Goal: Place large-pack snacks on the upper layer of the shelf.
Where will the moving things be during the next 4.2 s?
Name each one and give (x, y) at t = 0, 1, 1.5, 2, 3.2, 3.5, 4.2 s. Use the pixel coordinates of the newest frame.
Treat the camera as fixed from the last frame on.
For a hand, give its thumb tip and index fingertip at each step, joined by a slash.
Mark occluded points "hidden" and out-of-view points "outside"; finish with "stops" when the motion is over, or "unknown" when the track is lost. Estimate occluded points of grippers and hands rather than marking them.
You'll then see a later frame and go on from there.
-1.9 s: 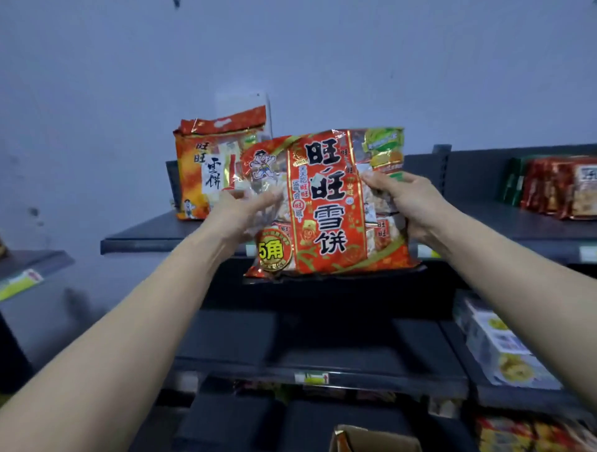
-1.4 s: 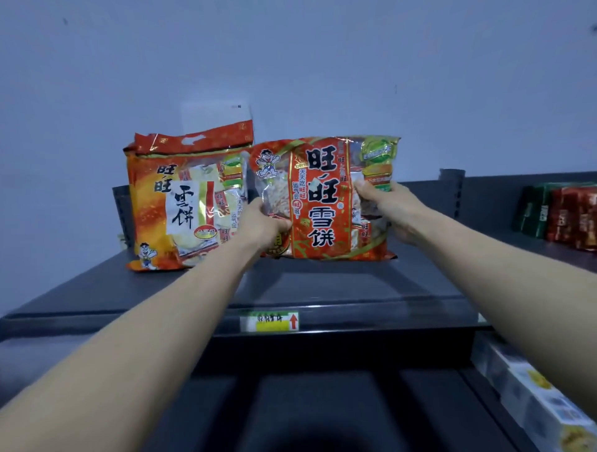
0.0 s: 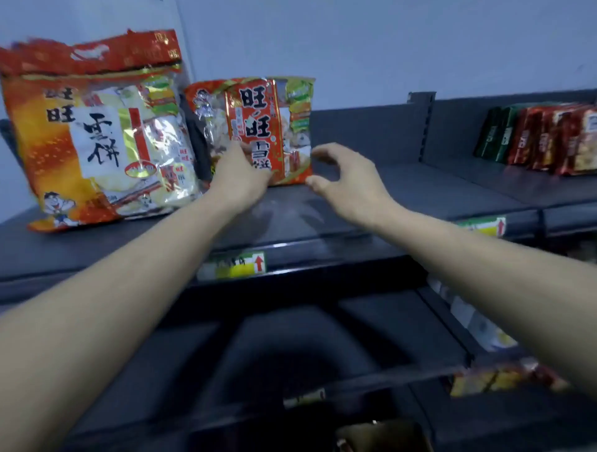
red snow rice cracker bag: hidden outside outside outside (341, 104) (265, 128) (256, 139)
left hand: (268, 167)/(252, 148) outside outside outside (277, 123)/(215, 97) (238, 154)/(199, 117) (241, 168)/(202, 133)
right hand: (309, 176)/(308, 151) outside outside outside (370, 100)/(368, 91) (294, 131)/(299, 120) (271, 168)/(313, 143)

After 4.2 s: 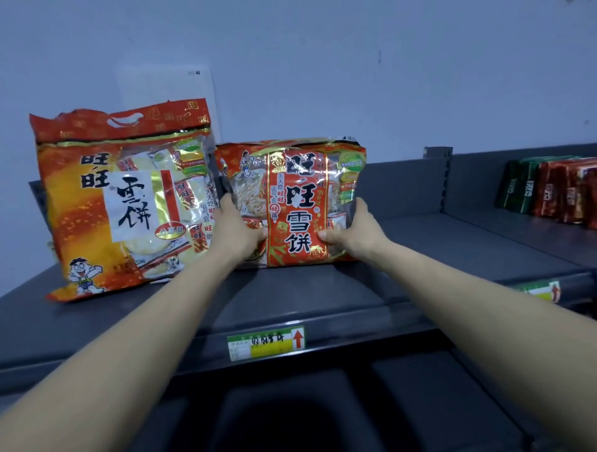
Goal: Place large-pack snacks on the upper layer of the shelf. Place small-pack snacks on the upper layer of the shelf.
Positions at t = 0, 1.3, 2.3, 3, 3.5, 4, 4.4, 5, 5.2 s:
small yellow rice cracker pack: outside outside outside outside outside outside outside (473, 160) (455, 177)
left hand: (271, 228)/(232, 193) outside outside outside outside outside/(543, 447) outside (463, 199)/(450, 184) (444, 210)/(432, 195)
right hand: (305, 230)/(342, 200) outside outside outside outside outside outside (516, 205)/(528, 151) (466, 226)/(459, 203)

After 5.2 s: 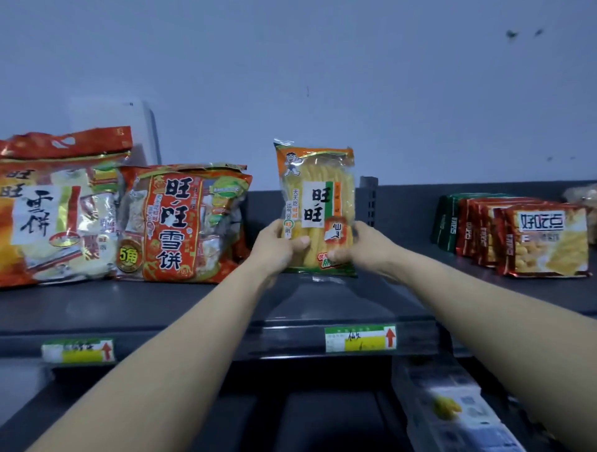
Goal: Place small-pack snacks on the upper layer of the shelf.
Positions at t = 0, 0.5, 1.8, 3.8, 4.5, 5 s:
small yellow rice cracker pack: hidden hidden hidden outside outside (251, 381)
left hand: (306, 241)/(303, 226) (307, 237)/(295, 226) (312, 261)/(310, 245) outside outside (249, 387)/(248, 359)
right hand: (324, 259)/(335, 235) (339, 238)/(340, 228) (333, 270)/(331, 249) outside outside (312, 354)/(384, 265)

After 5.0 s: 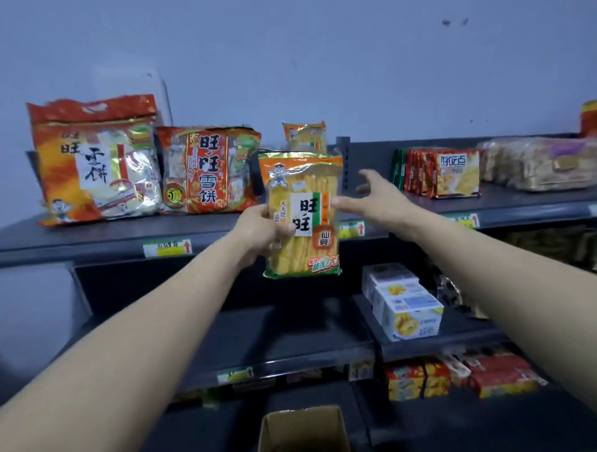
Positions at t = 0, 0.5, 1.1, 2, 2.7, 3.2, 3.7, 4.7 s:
small yellow rice cracker pack: (301, 214) (315, 148) (308, 161) stops
left hand: (295, 228)/(293, 217) (310, 158)/(298, 150) (296, 187)/(288, 168) (301, 181)/(295, 170) (296, 359)/(306, 354) outside outside (306, 434)/(298, 445)
right hand: (328, 200)/(357, 169) (328, 169)/(331, 157) (320, 186)/(321, 178) (328, 184)/(325, 171) (329, 394)/(325, 384) outside outside outside/(311, 432)

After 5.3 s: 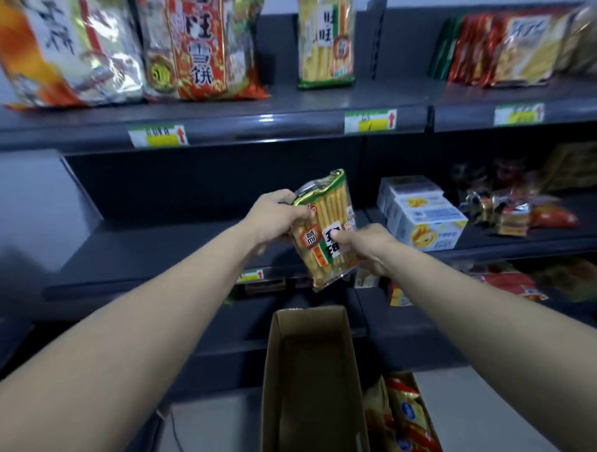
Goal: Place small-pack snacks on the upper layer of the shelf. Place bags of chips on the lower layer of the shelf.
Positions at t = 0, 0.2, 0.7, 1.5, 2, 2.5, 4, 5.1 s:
small yellow rice cracker pack: (326, 229) (347, 162) outside (344, 17) (331, 27) (328, 21) (307, 70) hidden
large open cardboard box: (312, 387) (312, 387) (312, 387) (312, 387) (312, 387) (312, 387) (312, 387) (314, 409)
left hand: (313, 219)/(302, 212) (324, 157)/(313, 150) (334, 24)/(326, 38) (334, 56)/(318, 49) (325, 61)/(307, 49) (313, 59)/(301, 48) (300, 238)/(306, 236) (283, 405)/(282, 397)
right hand: (328, 233)/(340, 242) (345, 184)/(357, 199) (377, 37)/(380, 37) (362, 28)/(360, 10) (346, 68)/(348, 64) (344, 75)/(344, 68) (329, 244)/(329, 239) (351, 417)/(354, 404)

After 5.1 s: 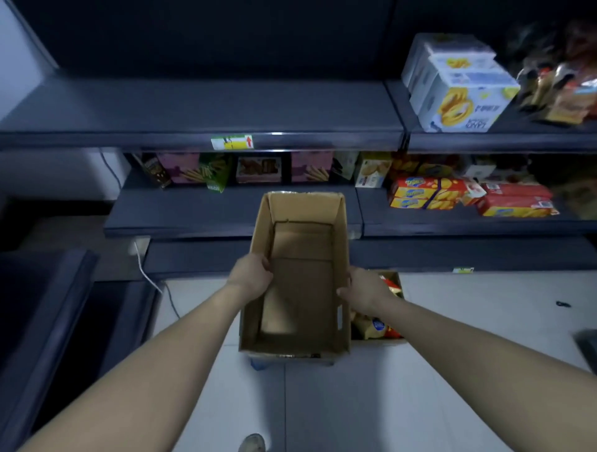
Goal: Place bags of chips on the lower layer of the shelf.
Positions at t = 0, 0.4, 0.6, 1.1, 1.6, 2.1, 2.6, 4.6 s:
large open cardboard box: (298, 277) (299, 278) (298, 278) (315, 305) (430, 386) (475, 436) (427, 424) (399, 424)
left hand: (267, 271)/(266, 267) (255, 287)/(246, 274) (244, 293)/(244, 296) (258, 288)/(262, 296) (362, 332)/(363, 335) (421, 375)/(424, 377) (396, 377)/(399, 377) unknown
right hand: (337, 287)/(341, 278) (337, 303)/(344, 298) (344, 310)/(346, 307) (375, 341)/(375, 340) outside outside outside (403, 334)/(410, 332)

